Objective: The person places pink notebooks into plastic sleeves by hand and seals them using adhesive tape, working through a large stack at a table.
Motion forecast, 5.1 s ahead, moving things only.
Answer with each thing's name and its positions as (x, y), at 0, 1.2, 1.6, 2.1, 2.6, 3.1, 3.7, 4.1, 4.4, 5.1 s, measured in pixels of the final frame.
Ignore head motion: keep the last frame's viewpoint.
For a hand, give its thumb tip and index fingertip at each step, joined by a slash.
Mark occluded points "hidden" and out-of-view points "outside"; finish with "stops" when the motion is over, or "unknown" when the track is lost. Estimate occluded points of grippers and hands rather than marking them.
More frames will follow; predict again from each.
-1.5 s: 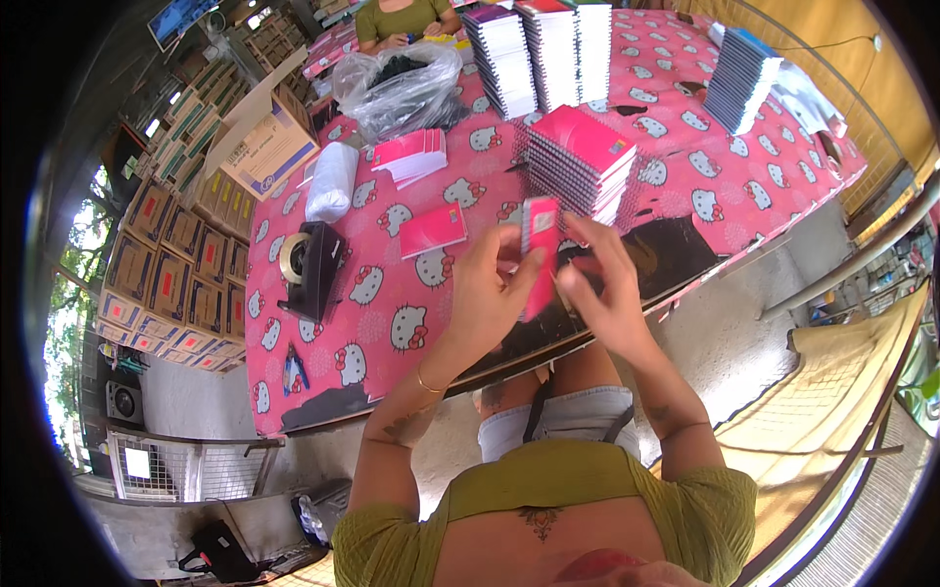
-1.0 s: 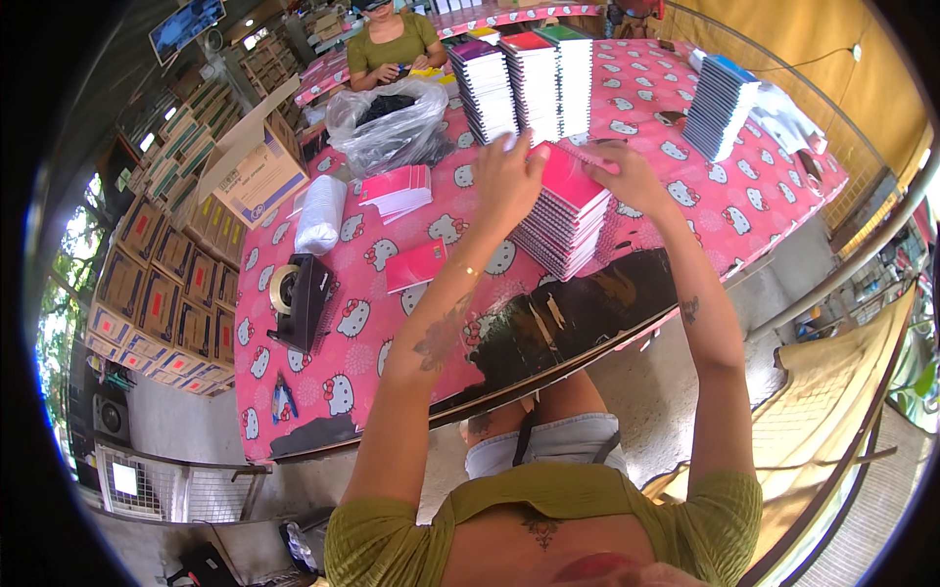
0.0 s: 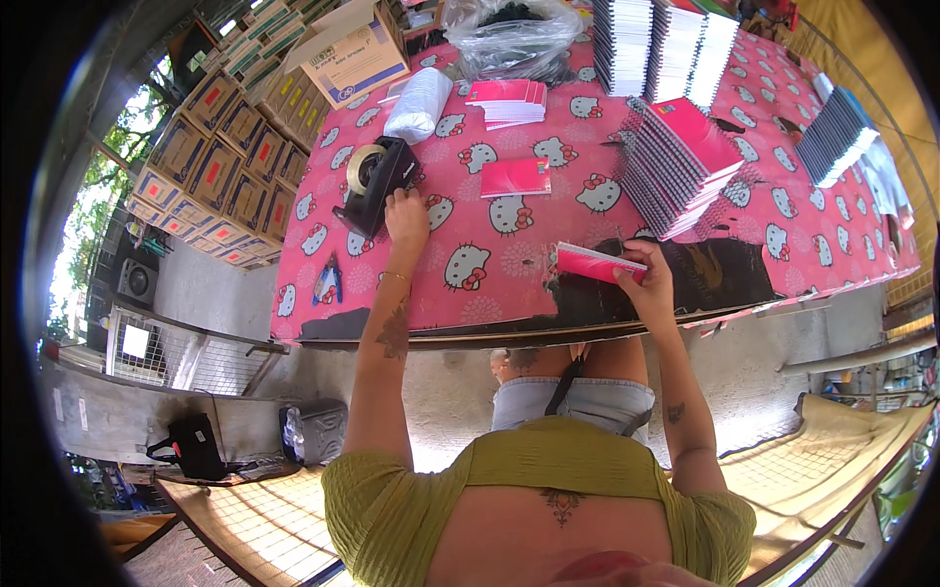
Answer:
pink spiral notebook: (601, 264) (592, 262) (596, 260) (588, 273) (600, 266) (590, 271) (587, 262) (580, 270) (583, 271) (590, 275)
left hand: (422, 200)/(419, 194) (548, 245)/(551, 229) (584, 278)/(564, 222) (575, 288)/(559, 235) (588, 269)/(575, 213) (602, 276)/(581, 204) (609, 304)/(598, 243) (608, 302)/(605, 255) (602, 271)/(604, 257) (595, 271)/(596, 260)
right hand: (615, 271)/(625, 246) (601, 268)/(598, 254) (602, 261)/(600, 247) (594, 272)/(591, 257) (603, 268)/(601, 254) (586, 274)/(582, 260) (595, 268)/(589, 251) (589, 274)/(586, 255) (587, 280)/(590, 260) (615, 275)/(614, 267)

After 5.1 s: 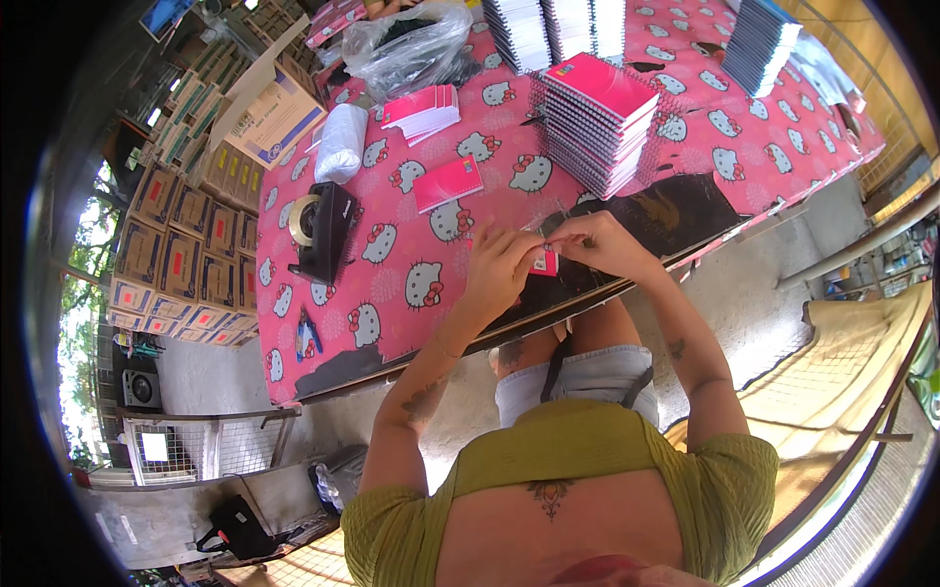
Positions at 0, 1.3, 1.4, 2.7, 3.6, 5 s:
pink spiral notebook: (535, 257) (600, 81) stops
pink spiral notebook: (448, 183) (448, 183) (448, 183) (538, 243) stops
left hand: (540, 252)/(537, 241) (585, 107)/(604, 93) (584, 107)/(604, 92) (378, 227)/(370, 225) (392, 221)/(385, 220) (479, 254)/(476, 239)
right hand: (561, 249)/(557, 241) (655, 104)/(653, 81) (658, 104)/(656, 80) (546, 247)/(542, 232) stops

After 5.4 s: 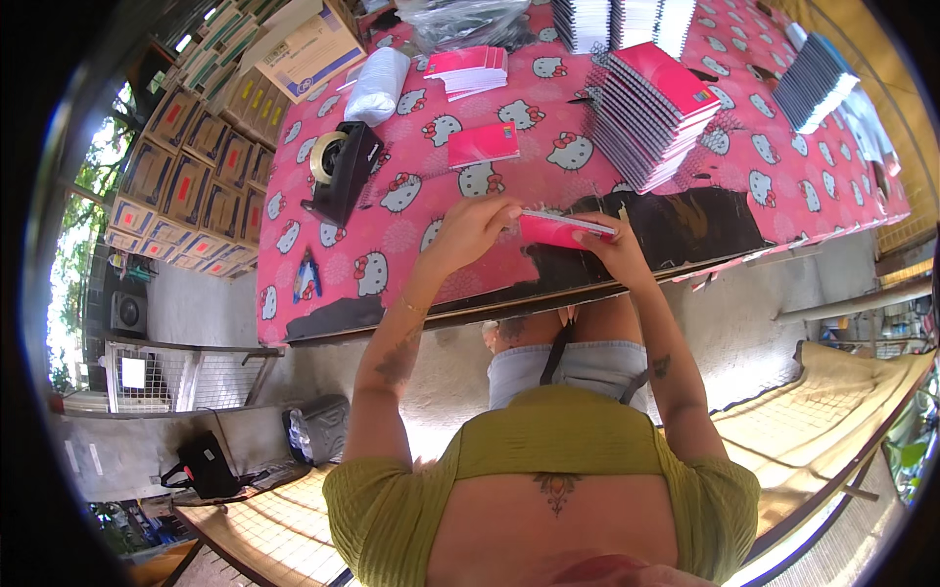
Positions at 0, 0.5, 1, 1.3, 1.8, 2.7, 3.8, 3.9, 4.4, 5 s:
pink spiral notebook: (567, 230) (575, 228) (576, 229) (575, 219) (569, 223) (566, 233) (676, 60) (690, 50) (668, 76) (668, 76)
pink spiral notebook: (482, 144) (482, 144) (482, 144) (482, 144) (482, 144) (482, 144) (482, 144) (482, 144) (482, 144) (538, 216)
left hand: (519, 220)/(521, 201) (557, 245)/(535, 195) (569, 255)/(545, 190) (581, 266)/(557, 199) (590, 265)/(574, 197) (572, 226)/(574, 216) (678, 55)/(672, 15) (682, 37)/(668, 1) (620, 41)/(597, 18) (518, 229)/(512, 186)
right hand: (576, 234)/(570, 220) (579, 228)/(575, 214) (581, 226)/(576, 214) (581, 224)/(575, 209) (574, 228)/(566, 210) (594, 231)/(590, 212) (708, 92)/(694, 49) (723, 57)/(702, 28) (730, 96)/(730, 75) (563, 305)/(550, 241)

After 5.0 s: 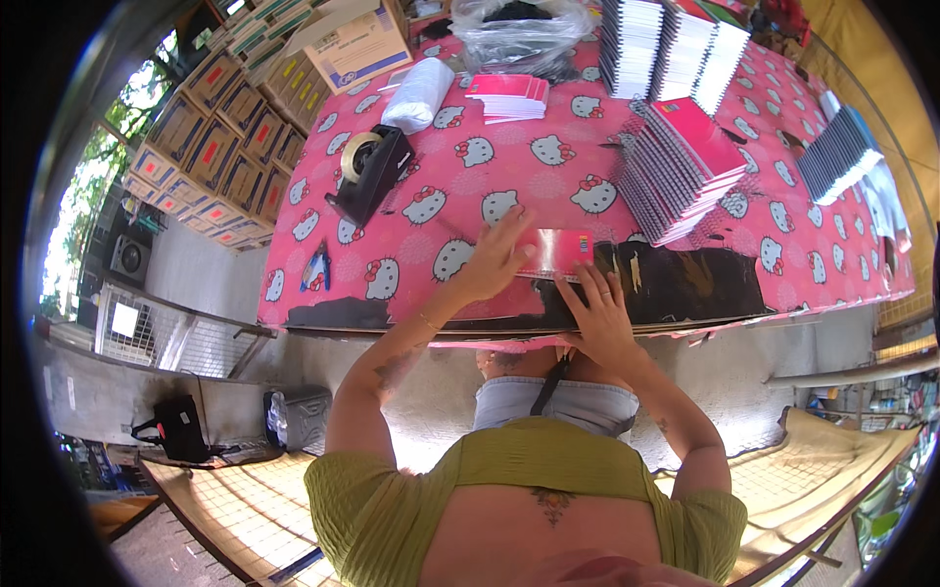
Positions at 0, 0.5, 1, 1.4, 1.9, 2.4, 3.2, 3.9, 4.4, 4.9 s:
pink spiral notebook: (552, 252) (518, 317) (561, 256) (554, 252) (555, 253) (553, 256) (562, 262) (563, 253) (577, 259) (578, 259)
left hand: (530, 261)/(532, 219) (467, 259)/(469, 236) (526, 256)/(537, 229) (498, 233)/(499, 206) (501, 238)/(502, 227) (517, 237)/(521, 219) (529, 246)/(534, 232) (557, 288)/(544, 232) (569, 301)/(562, 240) (588, 292)/(584, 228)
right hand: (561, 341)/(560, 278) (548, 339)/(538, 303) (575, 256)/(583, 226) (568, 256)/(572, 244) (569, 258)/(567, 245) (568, 258)/(568, 244) (573, 263)/(570, 249) (575, 255)/(574, 240) (582, 261)/(582, 245) (579, 264)/(576, 240)

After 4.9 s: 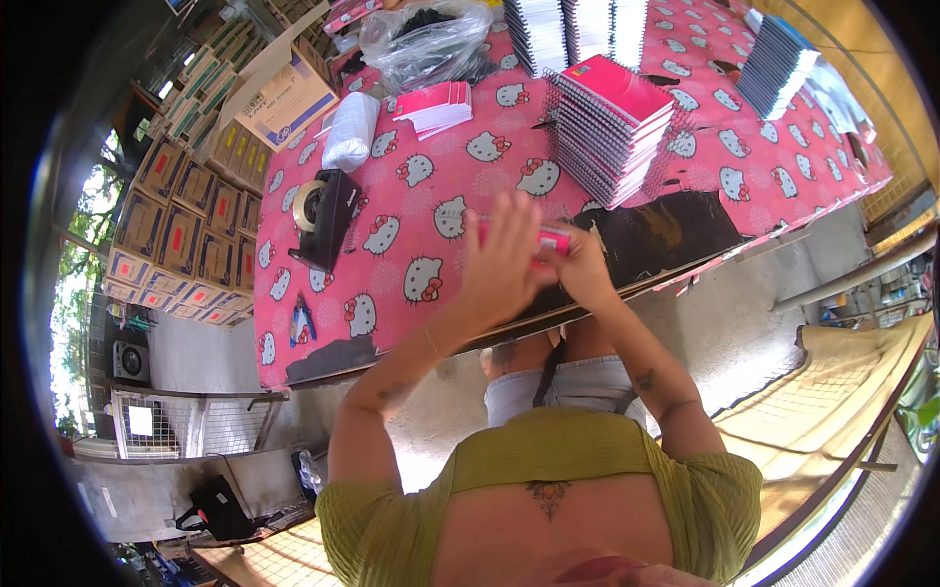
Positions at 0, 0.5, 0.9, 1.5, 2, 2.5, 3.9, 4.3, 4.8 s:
pink spiral notebook: (529, 245) (524, 252) (527, 249) (530, 253) (538, 252) (612, 82) (620, 84) (612, 84) (612, 84)
left hand: (552, 273)/(528, 213) (543, 249)/(536, 220) (543, 249)/(533, 236) (540, 246)/(538, 237) (534, 250)/(538, 235) (596, 105)/(617, 93) (602, 40)/(574, 53) (441, 132)/(426, 121) (366, 93)/(360, 93)
right hand: (537, 249)/(527, 227) (531, 259)/(527, 236) (535, 254)/(534, 236) (565, 241)/(557, 232) (558, 237)/(558, 227) (650, 118)/(658, 85) (613, 89)/(618, 92) (513, 296)/(498, 264) (468, 292)/(464, 243)

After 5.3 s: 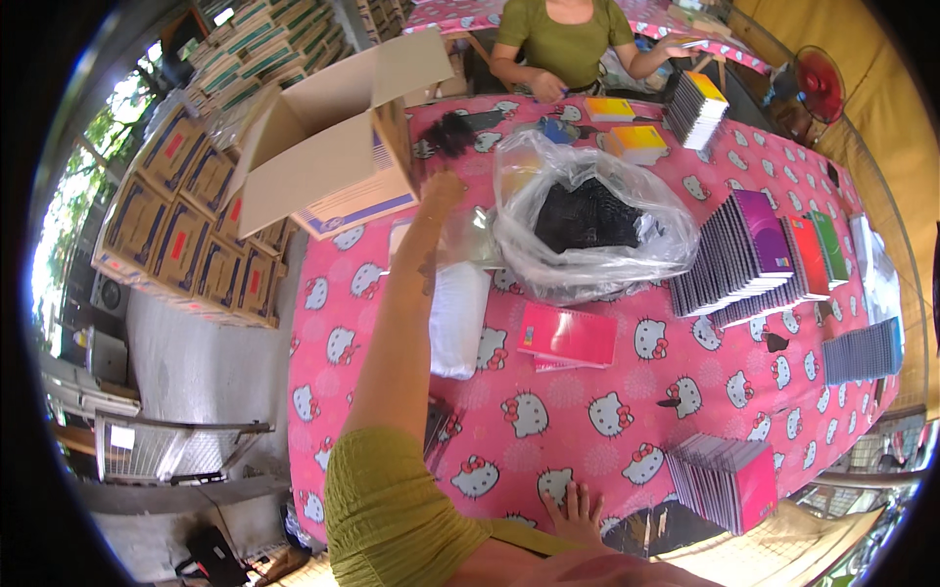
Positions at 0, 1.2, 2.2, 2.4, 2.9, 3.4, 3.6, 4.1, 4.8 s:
bunch of black spiral coils: hidden (408, 152) (513, 210) (446, 344) (495, 497) (502, 495) (503, 499) (478, 527) (478, 527)
stack of unbound pink notebooks: (567, 336) (567, 336) (567, 336) (567, 336) (567, 336) (567, 336) (567, 336) (523, 311) (521, 313)
left hand: (463, 185)/(445, 166) (428, 155)/(414, 142) (528, 230)/(525, 206) (491, 351)/(474, 321) (529, 514)/(482, 494) (520, 485)/(478, 462) (505, 479)/(473, 459) (518, 297)/(475, 286) (527, 322)/(505, 317)
right hand: (534, 536)/(544, 497) (555, 526)/(546, 512) (535, 531)/(547, 489) (537, 527)/(549, 492) (555, 517)/(564, 489) (546, 519)/(546, 501) (542, 521)/(541, 502) (543, 481)/(550, 447) (573, 309)/(581, 298)

